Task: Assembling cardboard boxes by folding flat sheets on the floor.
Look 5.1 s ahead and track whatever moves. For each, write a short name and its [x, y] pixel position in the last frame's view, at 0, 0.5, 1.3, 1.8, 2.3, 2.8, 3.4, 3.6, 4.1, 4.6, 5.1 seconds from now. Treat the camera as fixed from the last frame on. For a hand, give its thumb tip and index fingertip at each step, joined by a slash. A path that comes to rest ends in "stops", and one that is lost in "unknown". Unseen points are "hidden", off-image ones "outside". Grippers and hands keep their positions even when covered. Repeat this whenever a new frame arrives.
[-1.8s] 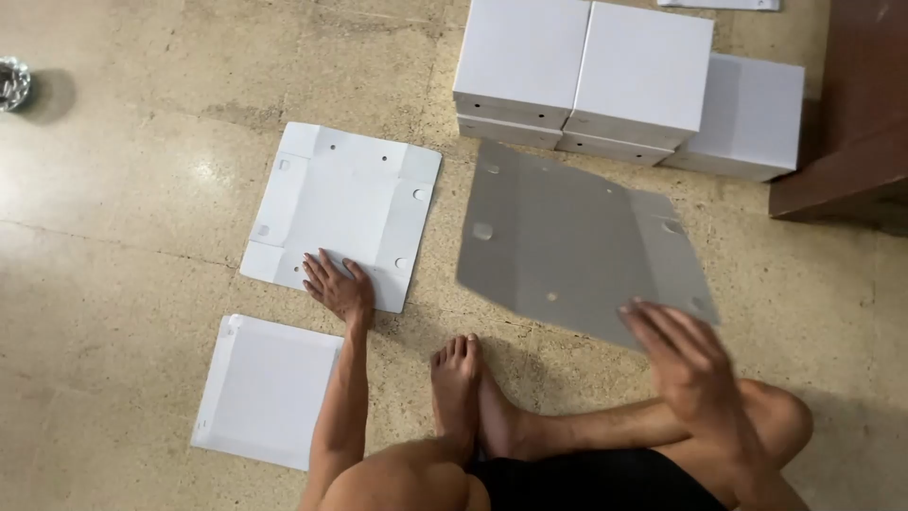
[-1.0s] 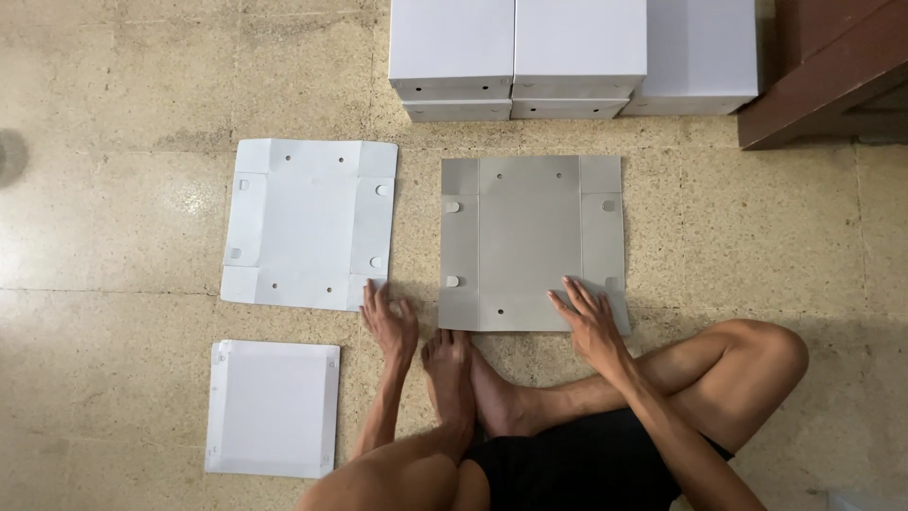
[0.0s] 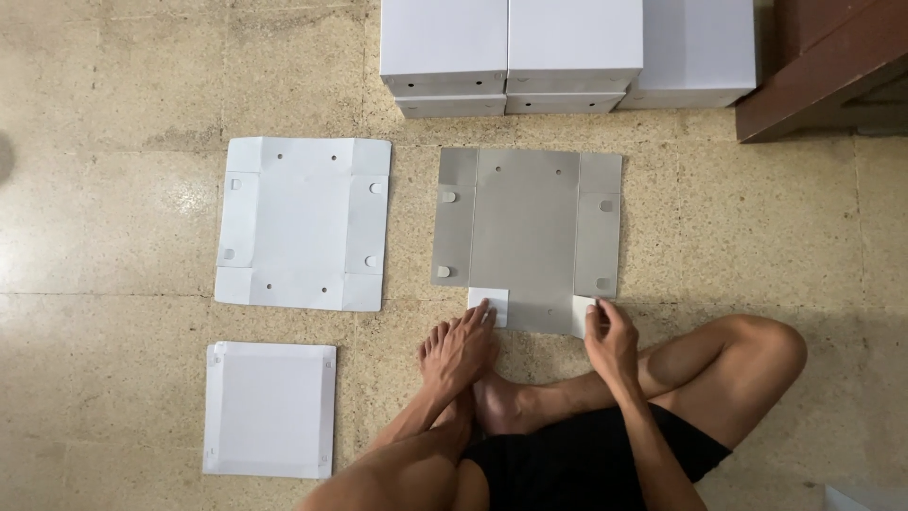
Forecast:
left hand: [505, 333]/[486, 310] [490, 299]/[492, 299] [491, 301]/[445, 257] [494, 303]/[446, 253] [496, 307]/[445, 250] [488, 303]/[460, 234] [500, 313]/[502, 228] [496, 308]/[512, 217] stops
right hand: [588, 308]/[597, 302] [542, 316]/[551, 284] [544, 311]/[605, 264] [543, 311]/[557, 267] [557, 313]/[551, 257] [549, 312]/[540, 226] [555, 287]/[537, 218] [554, 277]/[531, 213] [555, 306]/[529, 215] [553, 308]/[528, 216] [553, 299]/[522, 213]

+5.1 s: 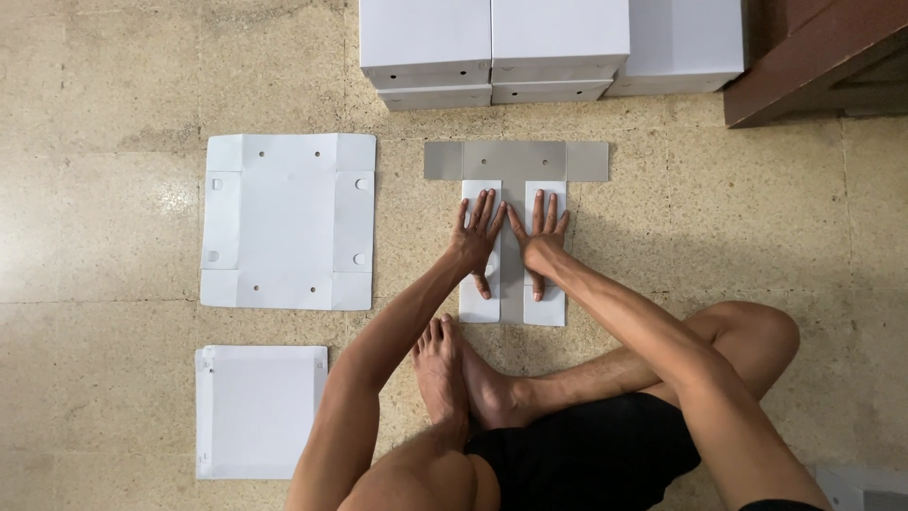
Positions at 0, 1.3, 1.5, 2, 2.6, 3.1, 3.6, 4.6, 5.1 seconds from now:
grey and white cardboard box blank: [514, 233] [514, 233] [513, 236] [512, 253] stops
left hand: [484, 299]/[502, 204] [492, 315]/[492, 235] [491, 324]/[487, 251] [494, 346]/[487, 276] [484, 340]/[492, 271] [511, 268]/[496, 221] [508, 257]/[501, 218] [472, 208]/[431, 181] [478, 215]/[488, 182]
right hand: [545, 294]/[512, 207] [535, 305]/[517, 209] [529, 316]/[520, 220] [538, 349]/[519, 254] [549, 317]/[515, 257] [546, 331]/[514, 253] [520, 250]/[534, 212] [556, 190]/[601, 171] [566, 187]/[610, 173]

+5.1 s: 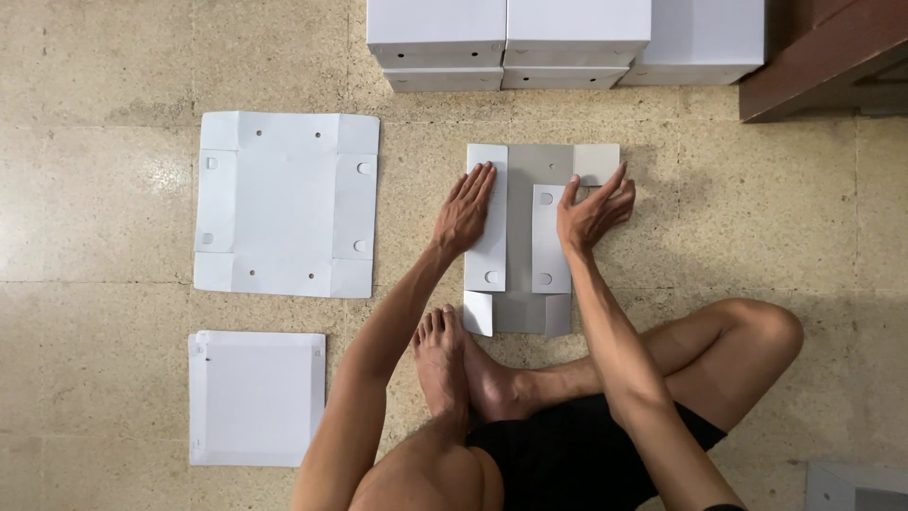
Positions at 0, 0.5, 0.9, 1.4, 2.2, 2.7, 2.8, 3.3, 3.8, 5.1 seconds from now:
left hand: [484, 202]/[495, 168] [493, 196]/[491, 160] [494, 195]/[489, 160] [510, 202]/[499, 163] [494, 201]/[488, 151] [496, 193]/[488, 140] [493, 192]/[488, 143] [468, 191]/[483, 156] [470, 207]/[465, 175] [476, 209]/[481, 177]
right hand: [575, 177]/[622, 164] [527, 187]/[547, 158] [520, 190]/[540, 157] [512, 193]/[534, 159] [528, 203]/[552, 157] [537, 207]/[556, 158] [544, 208]/[557, 157] [571, 176]/[581, 164] [559, 191]/[567, 168] [574, 200]/[559, 174]

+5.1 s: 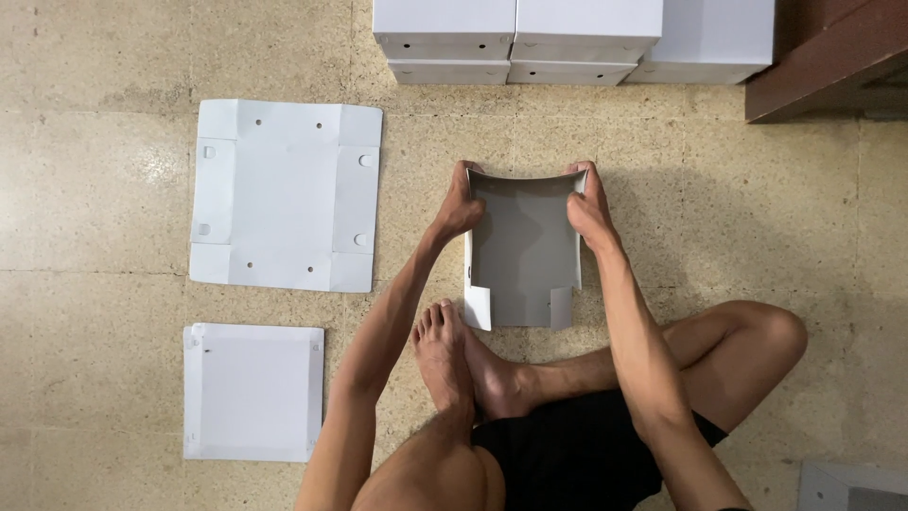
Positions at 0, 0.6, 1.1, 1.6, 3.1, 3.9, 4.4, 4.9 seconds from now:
left hand: [478, 207]/[483, 174] [546, 220]/[553, 205] [578, 208]/[574, 196] [580, 213]/[578, 196] [566, 222]/[576, 201] [570, 225]/[579, 190] [581, 241]/[582, 198] [598, 224]/[599, 191]
right hand: [578, 201]/[564, 174] [562, 187]/[563, 177] [583, 170]/[561, 175] [586, 173]/[564, 175] [596, 198]/[589, 212] [590, 201]/[585, 214] [591, 200]/[587, 211] [596, 190]/[594, 185]

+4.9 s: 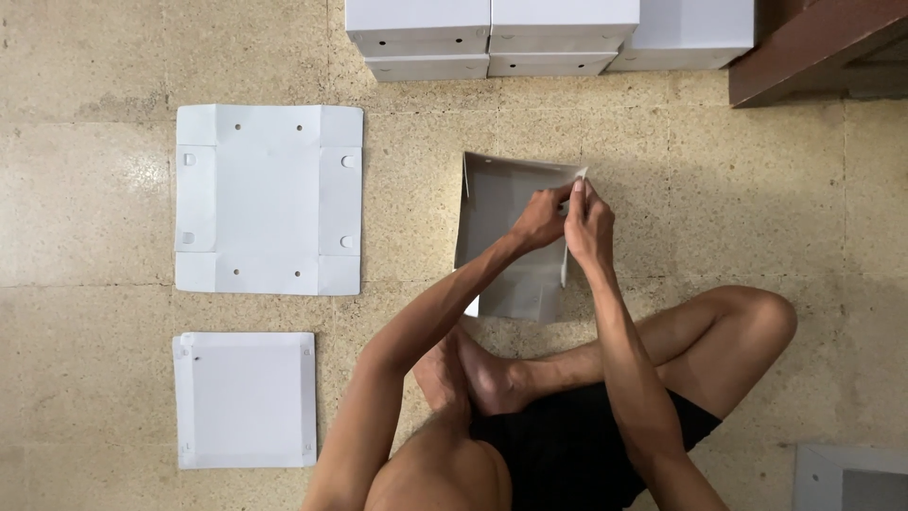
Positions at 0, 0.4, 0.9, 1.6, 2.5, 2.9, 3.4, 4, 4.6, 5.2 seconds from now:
grey and white cardboard box blank: [516, 236] [488, 181] [499, 236] [509, 258] [513, 250] stops
left hand: [584, 217]/[584, 184] [551, 225]/[555, 229] [504, 313]/[508, 315] [455, 309]/[441, 276] [450, 303]/[444, 310] [449, 300]/[442, 308] [451, 308]/[440, 317] [447, 302]/[439, 307] [496, 277]/[483, 267] [567, 322]/[562, 311]
right hand: [578, 184]/[577, 178] [571, 228]/[557, 226] [589, 258]/[619, 236] [575, 289]/[577, 303] [571, 285]/[571, 303] [569, 283]/[570, 299] [568, 284]/[568, 294] [567, 284]/[568, 291] [573, 293]/[572, 292] [579, 293]/[567, 293]

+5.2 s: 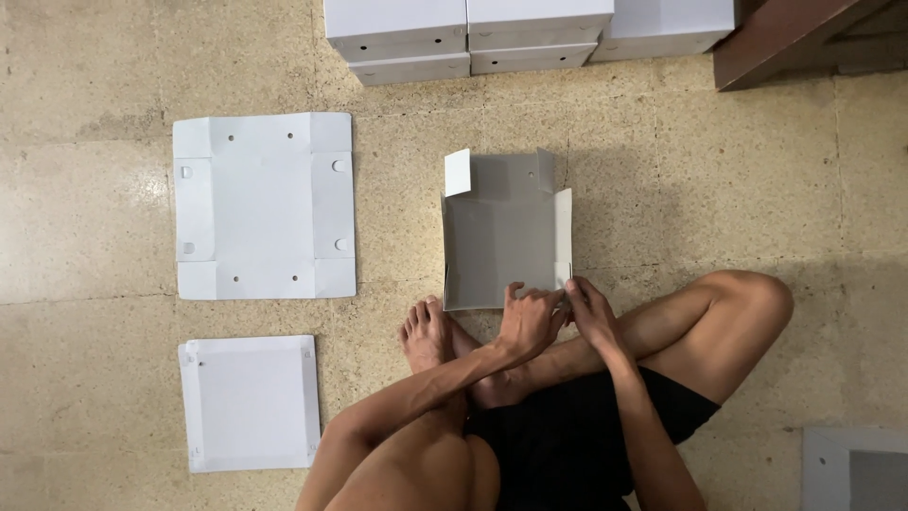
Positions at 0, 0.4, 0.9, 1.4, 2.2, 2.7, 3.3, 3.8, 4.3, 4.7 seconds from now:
left hand: [563, 312]/[559, 301] [551, 301]/[551, 294] [544, 302]/[549, 291] [542, 303]/[549, 289] [535, 307]/[541, 270] [477, 267]/[472, 252] [439, 289]/[434, 298] stops
right hand: [575, 283]/[565, 283] [571, 289]/[565, 305] [562, 287]/[557, 299] [557, 288]/[551, 301] [547, 291]/[547, 300] [558, 285]/[566, 308] [558, 294]/[574, 303] stops

